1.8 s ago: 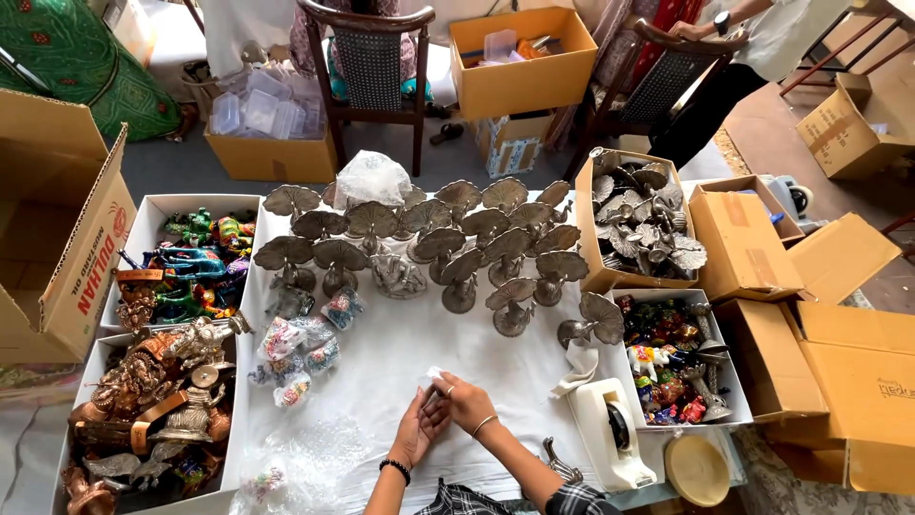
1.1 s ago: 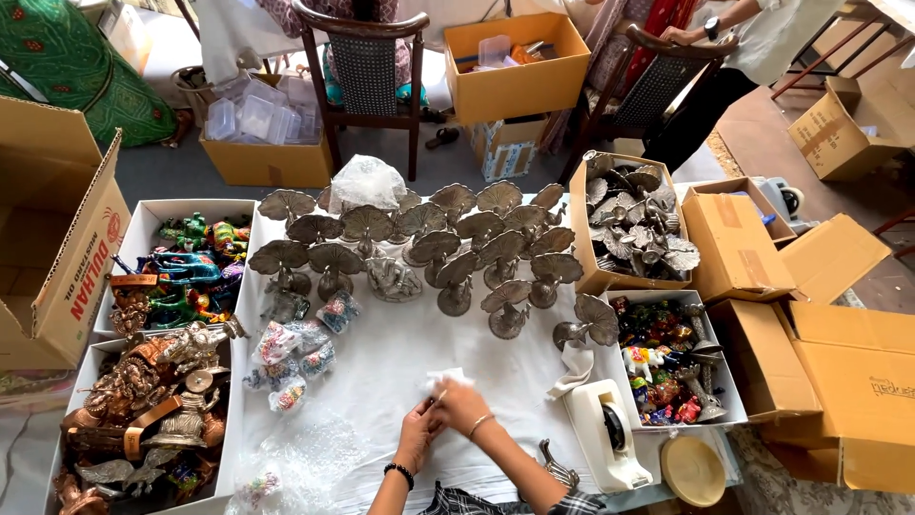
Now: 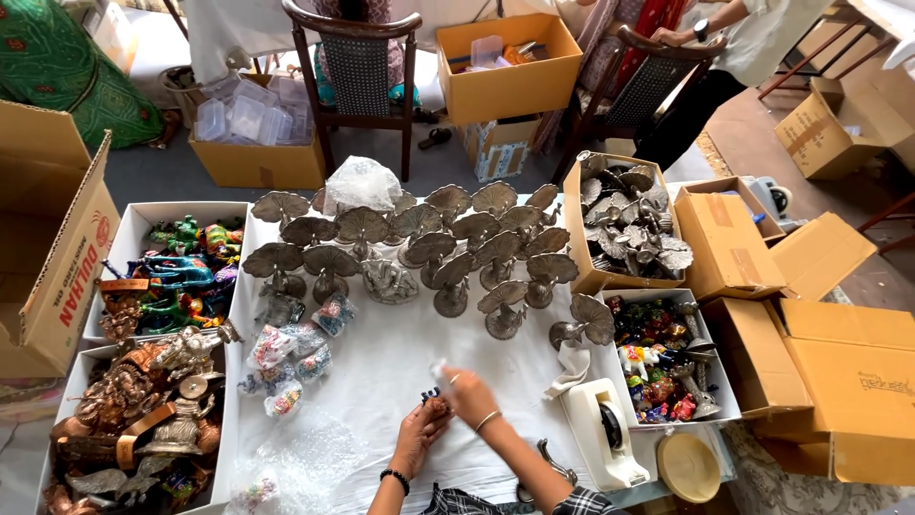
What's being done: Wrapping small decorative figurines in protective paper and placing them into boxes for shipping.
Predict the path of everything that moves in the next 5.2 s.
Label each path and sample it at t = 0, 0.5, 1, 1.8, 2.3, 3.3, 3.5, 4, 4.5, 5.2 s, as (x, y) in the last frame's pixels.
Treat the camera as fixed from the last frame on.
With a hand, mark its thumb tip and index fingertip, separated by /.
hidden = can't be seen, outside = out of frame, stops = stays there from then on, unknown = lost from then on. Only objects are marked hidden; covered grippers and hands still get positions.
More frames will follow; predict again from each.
small dark blue painted elephant figurine: (432, 399) (433, 389) (427, 409) (444, 399) (439, 398) (447, 389) (448, 387) (434, 409) (438, 417) (426, 414)
small white wiping cloth: (442, 372) (439, 379) (422, 389) (460, 392) (439, 383) (424, 394) (449, 377) (445, 406) (451, 389) (442, 410)
left hand: (431, 402)/(438, 404) (422, 398)/(442, 403) (424, 400)/(435, 399) (438, 411)/(440, 401) (432, 408)/(433, 399) (430, 408)/(439, 410) (427, 409)/(437, 404) (428, 412)/(434, 403) (424, 412)/(432, 403) (411, 410)/(426, 404)
right hand: (445, 391)/(443, 370) (434, 394)/(435, 373) (430, 418)/(421, 391) (455, 398)/(463, 391) (439, 408)/(439, 379) (444, 404)/(426, 387) (447, 398)/(445, 382) (441, 420)/(455, 413) (452, 392)/(456, 382) (433, 421)/(437, 404)

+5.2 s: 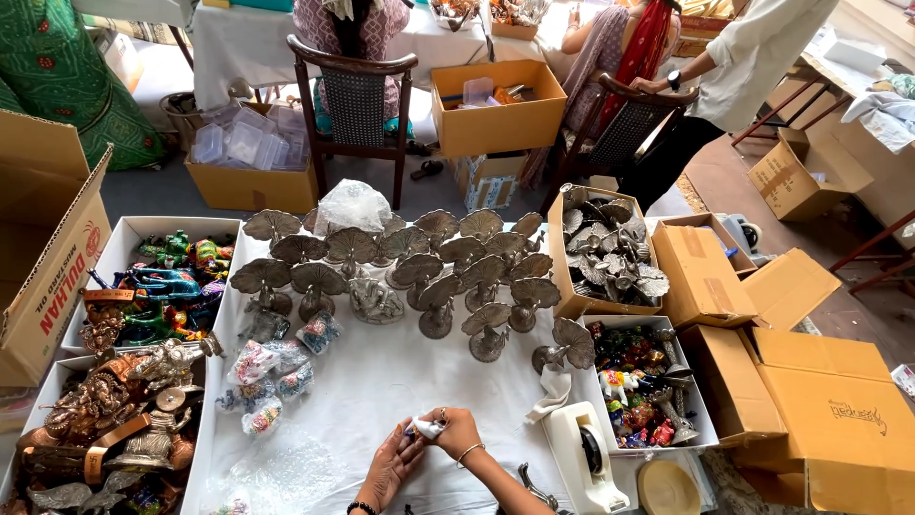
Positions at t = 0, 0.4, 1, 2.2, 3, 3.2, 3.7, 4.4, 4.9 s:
small dark blue painted elephant figurine: (412, 431) hidden hidden (426, 438) (415, 452) (427, 423) (424, 439) (428, 394) (440, 382)
small white wiping cloth: (427, 426) (408, 445) (404, 453) (436, 427) (418, 439) (432, 411) (430, 418) (451, 380) (452, 357)
left hand: (397, 426)/(412, 421) (392, 422)/(410, 416) (388, 418)/(411, 412) (419, 437)/(434, 424) (416, 435)/(426, 438) (413, 429)/(431, 435) (417, 439)/(421, 429) (430, 386)/(429, 382) (449, 387)/(446, 372)
right hand: (418, 437)/(423, 420) (415, 446)/(413, 427) (410, 456)/(401, 436) (422, 432)/(424, 427) (424, 445)/(416, 422) (425, 434)/(428, 425) (427, 428)/(426, 421) (444, 387)/(445, 378) (450, 359)/(450, 373)

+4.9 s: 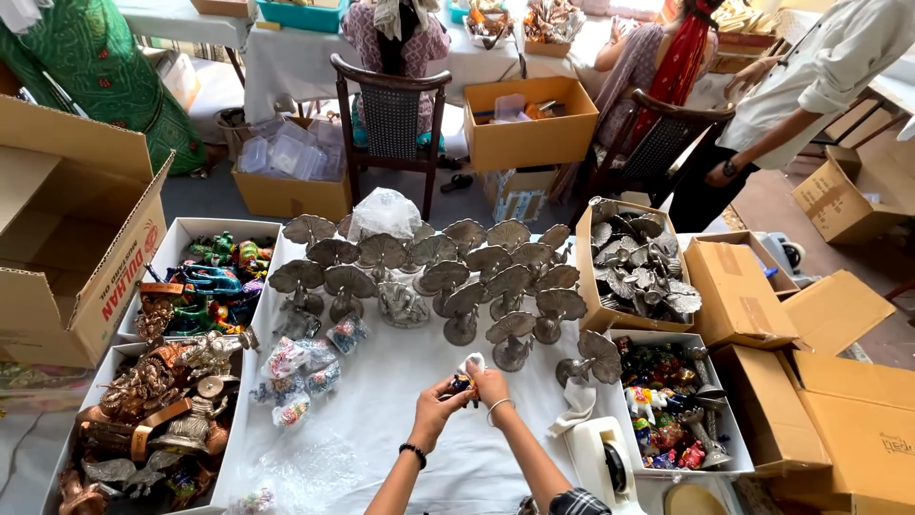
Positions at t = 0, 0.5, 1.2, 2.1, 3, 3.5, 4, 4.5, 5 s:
small dark blue painted elephant figurine: (460, 386) (427, 373) (436, 390) (445, 400) hidden hidden hidden hidden (447, 408)
small white wiping cloth: (473, 363) (431, 391) (458, 376) (462, 389) (469, 386) (469, 386) (469, 386) (469, 386) (456, 389)
left hand: (468, 390)/(467, 376) (418, 357)/(430, 359) (447, 382)/(438, 369) (448, 417)/(446, 399) (452, 408)/(457, 406) (439, 405)/(443, 391) (459, 421)/(451, 390) (450, 411)/(444, 380) (446, 410)/(445, 379)
right hand: (471, 365)/(470, 379) (441, 393)/(435, 380) (453, 383)/(456, 379) (455, 391)/(457, 393) (431, 414)/(443, 416) unknown

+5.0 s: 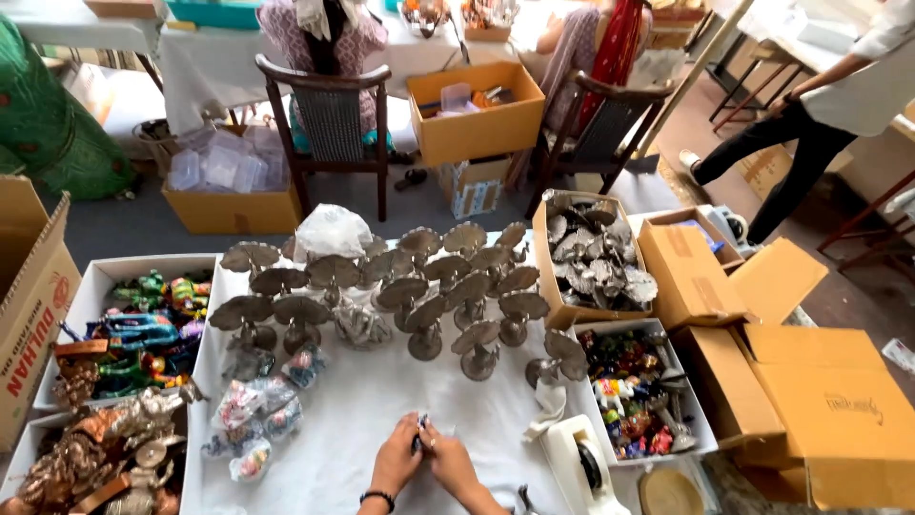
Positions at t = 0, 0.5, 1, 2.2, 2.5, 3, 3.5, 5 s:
small dark blue painted elephant figurine: (417, 442) (418, 453) hidden (419, 465) (422, 460) (424, 461) hidden (400, 450)
small white wiping cloth: (425, 425) (436, 443) (410, 440) (422, 438) (441, 415) (434, 449) (430, 451) (412, 434)
left hand: (417, 445)/(413, 412) (411, 444)/(420, 422) (401, 442)/(412, 428) (422, 479)/(408, 439) (412, 444)/(406, 441) (418, 436)/(415, 453) (417, 437)/(413, 419) (413, 450)/(405, 432)
right hand: (426, 447)/(416, 430) (445, 434)/(435, 422) (409, 441)/(420, 432) (419, 428)/(430, 430) (438, 414)/(437, 409) (437, 455)/(434, 444) (439, 448)/(424, 440) (407, 437)/(412, 431)

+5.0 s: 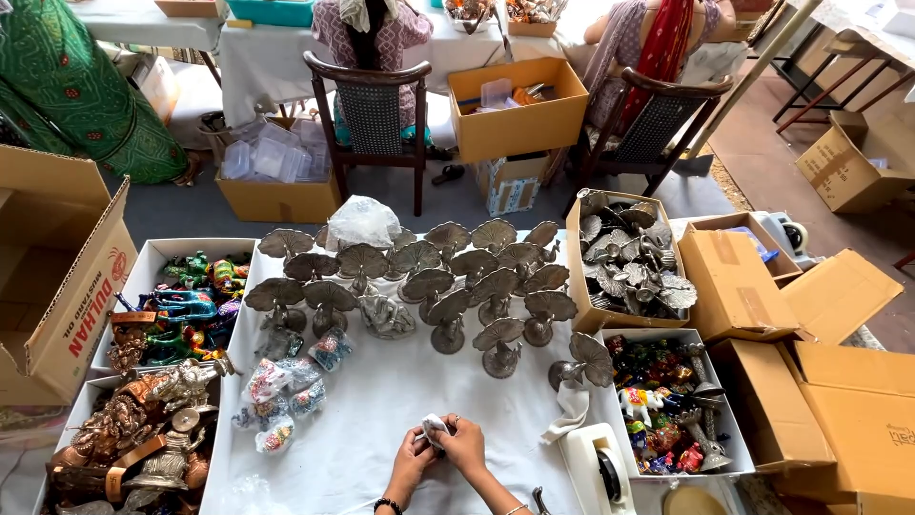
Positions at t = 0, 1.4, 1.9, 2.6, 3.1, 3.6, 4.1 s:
small white wiping cloth: (435, 428) (445, 440) (405, 415) (408, 417) (417, 413) (417, 407) (403, 418)
left hand: (436, 444)/(429, 425) (427, 434)/(429, 425) (401, 403)/(419, 395) (412, 410)/(427, 408) (409, 402)/(425, 400) (406, 403)/(424, 399) (404, 416)/(423, 405)
right hand: (430, 430)/(436, 424) (445, 449)/(439, 432) (407, 419)/(409, 420) (412, 421)/(417, 409) (415, 418)/(411, 406) (421, 420)/(411, 406) (413, 416)/(411, 404)

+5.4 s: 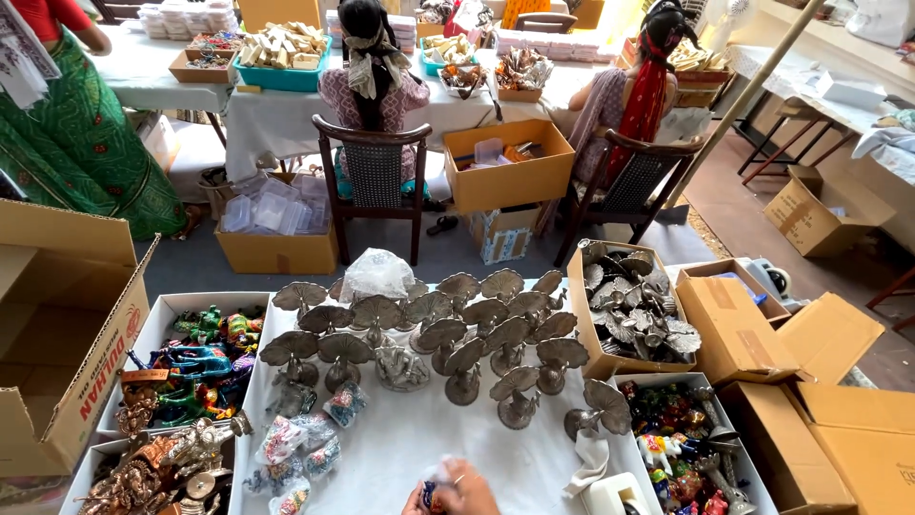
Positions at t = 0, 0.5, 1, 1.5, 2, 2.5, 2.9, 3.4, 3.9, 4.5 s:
small dark blue painted elephant figurine: hidden (429, 502) (430, 495) (419, 505) (433, 497) (440, 500) (437, 506) (433, 514) (436, 484) (458, 468)
small white wiping cloth: (439, 472) (443, 487) (421, 483) (423, 489) (430, 480) (452, 479) (425, 511) (424, 486) (441, 467) (457, 448)
right hand: (446, 489)/(438, 468) (438, 505)/(439, 492) (429, 508)/(420, 477) (434, 496)/(427, 475) (435, 497)/(438, 484) (447, 492)/(452, 471) outside/(424, 489) (435, 503)/(428, 474) (449, 472)/(437, 460) (456, 448)/(458, 441)

